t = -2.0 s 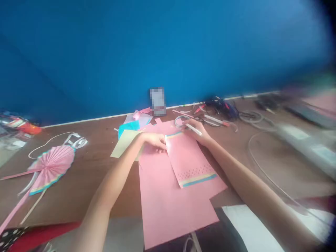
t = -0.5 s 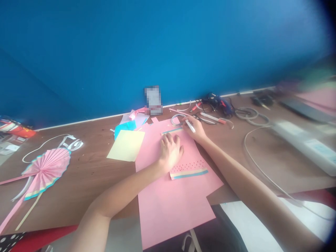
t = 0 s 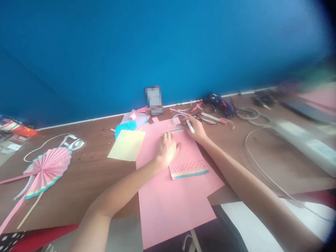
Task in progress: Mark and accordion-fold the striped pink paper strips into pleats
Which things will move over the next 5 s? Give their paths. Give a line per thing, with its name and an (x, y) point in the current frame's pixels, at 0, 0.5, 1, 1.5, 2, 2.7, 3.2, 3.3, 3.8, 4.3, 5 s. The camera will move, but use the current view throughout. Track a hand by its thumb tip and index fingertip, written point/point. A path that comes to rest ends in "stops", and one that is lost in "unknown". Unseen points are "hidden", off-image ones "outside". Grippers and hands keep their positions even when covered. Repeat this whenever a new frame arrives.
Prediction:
white marker with red tip: (190, 126) (191, 126) (196, 122) (182, 136) (184, 135) (183, 134) (183, 132) (182, 133) (180, 134) stops
left hand: (181, 142)/(172, 137) (177, 140)/(168, 139) (171, 132)/(168, 135) (174, 132)/(171, 134) (173, 131)/(173, 130) (171, 128)/(172, 128) (170, 128)/(167, 127) (171, 129)/(168, 127) (171, 129)/(168, 128) (170, 129)/(170, 127) (173, 133)/(172, 130)
right hand: (186, 128)/(183, 122) (185, 127)/(182, 121) (185, 124)/(186, 118) (179, 131)/(173, 129) (184, 135)/(174, 130) (183, 132)/(175, 128) stops

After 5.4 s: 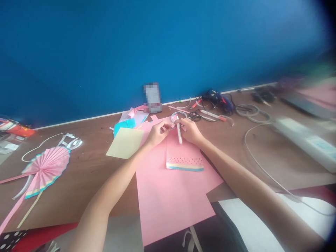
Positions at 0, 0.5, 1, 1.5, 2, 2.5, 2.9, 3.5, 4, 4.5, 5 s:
pink paper strip with blue and yellow striped ends: (183, 149) (186, 150) (179, 153) (178, 156) (173, 152) (171, 155) (174, 156) (171, 156) (171, 158) (166, 155) (170, 155)
white marker with red tip: (178, 132) (179, 132) (177, 134) (179, 135) (180, 133) (175, 134) stops
left hand: (171, 129)/(172, 127) (173, 130)/(174, 126) (169, 127)/(170, 130) (172, 129)/(173, 131) (169, 126)/(167, 130) (171, 127)/(171, 128) (172, 129)/(172, 130) (171, 128)/(170, 131) (172, 130)/(172, 132) (166, 124)/(164, 128) (171, 129)/(172, 129)

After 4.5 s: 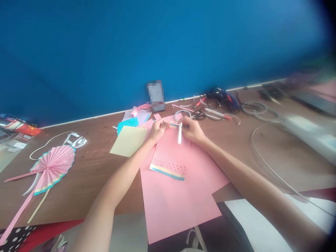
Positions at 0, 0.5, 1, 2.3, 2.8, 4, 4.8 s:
pink paper strip with blue and yellow striped ends: (170, 153) (174, 154) (180, 150) (178, 162) (177, 161) (182, 159) (182, 158)
left hand: (170, 123)/(168, 127) (175, 127)/(176, 128) (172, 125)/(172, 124) (175, 132)/(175, 133) (174, 129)/(172, 133) (176, 129)/(175, 132) (173, 127)/(170, 132)
right hand: (182, 129)/(179, 125) (181, 130)/(177, 127) (182, 126)/(181, 123) (177, 133)/(176, 130) (175, 132)/(177, 127) (179, 132)/(178, 130) (188, 127)/(180, 123)

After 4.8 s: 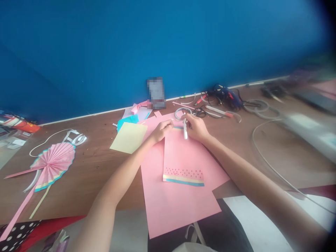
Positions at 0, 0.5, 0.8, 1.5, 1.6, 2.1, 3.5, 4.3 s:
pink paper strip with blue and yellow striped ends: (183, 155) (190, 150) (193, 153) (198, 154) stops
white marker with red tip: (185, 128) (202, 119) (201, 118) (196, 116) (196, 116) (212, 108) (189, 123) (185, 128)
left hand: (174, 124)/(171, 129) (175, 126)/(171, 130) (174, 126)/(173, 128) (197, 151)/(196, 150) (194, 149)/(193, 148) (193, 148)/(195, 141) (188, 150)/(183, 143) (187, 151)/(180, 141)
right hand: (189, 125)/(181, 120) (196, 111)/(196, 111) (193, 107)/(190, 114) (185, 110)/(185, 120) (185, 111)/(185, 121) (207, 96)/(200, 104) (176, 123)/(181, 129) (177, 131)/(180, 132)

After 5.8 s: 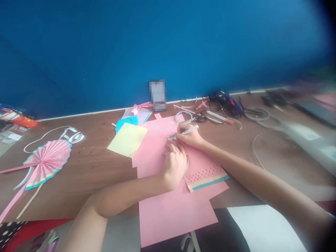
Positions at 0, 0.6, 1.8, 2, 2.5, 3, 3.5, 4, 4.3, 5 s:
pink paper strip with blue and yellow striped ends: (195, 159) (195, 159) (195, 159) (195, 157) (193, 154) (185, 148) (185, 148) (185, 148) (182, 152) (178, 147)
white marker with red tip: (187, 131) (192, 130) (194, 130) (194, 128) (188, 124) (182, 120) (184, 118) (187, 118) (193, 113) (191, 113)
left hand: (185, 156)/(179, 143) (186, 155)/(180, 141) (183, 155)/(181, 152) (189, 154)/(187, 150) (186, 148)/(183, 145) (181, 144)/(180, 138) (179, 143)/(179, 135) (179, 143)/(177, 136) (176, 149)/(175, 140) (174, 144)/(172, 135)
right hand: (177, 134)/(180, 136) (182, 133)/(184, 134) (184, 132)/(187, 134) (184, 131)/(188, 133) (179, 125)/(183, 127) (174, 121)/(177, 122) (174, 119)/(177, 122) (177, 119)/(181, 121) (182, 113)/(187, 115) (178, 112)/(181, 116)

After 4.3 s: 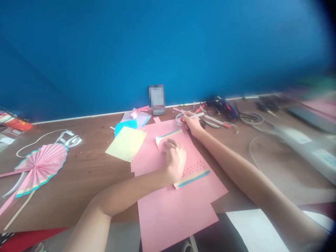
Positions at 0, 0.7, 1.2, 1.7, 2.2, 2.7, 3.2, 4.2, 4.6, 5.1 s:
white marker with red tip: (192, 117) (189, 117) (177, 128) (176, 129) (203, 105) (213, 94) (236, 85) (223, 91) (189, 108) (181, 123)
left hand: (176, 152)/(174, 144) (173, 148)/(171, 139) (174, 149)/(172, 141) (175, 149)/(173, 141) (210, 165)/(216, 150) (236, 175)/(244, 167) (240, 189)/(241, 174) (220, 141)/(224, 142) (191, 144)/(194, 143) (184, 149)/(186, 152)
right hand: (181, 117)/(186, 119) (177, 116)/(180, 120) (168, 131)/(172, 132) (167, 133)/(170, 133) (184, 99)/(192, 106) (203, 78)/(205, 91) (225, 68)/(227, 81) (212, 73)/(212, 87) (173, 108)/(180, 112) (169, 122)/(174, 127)

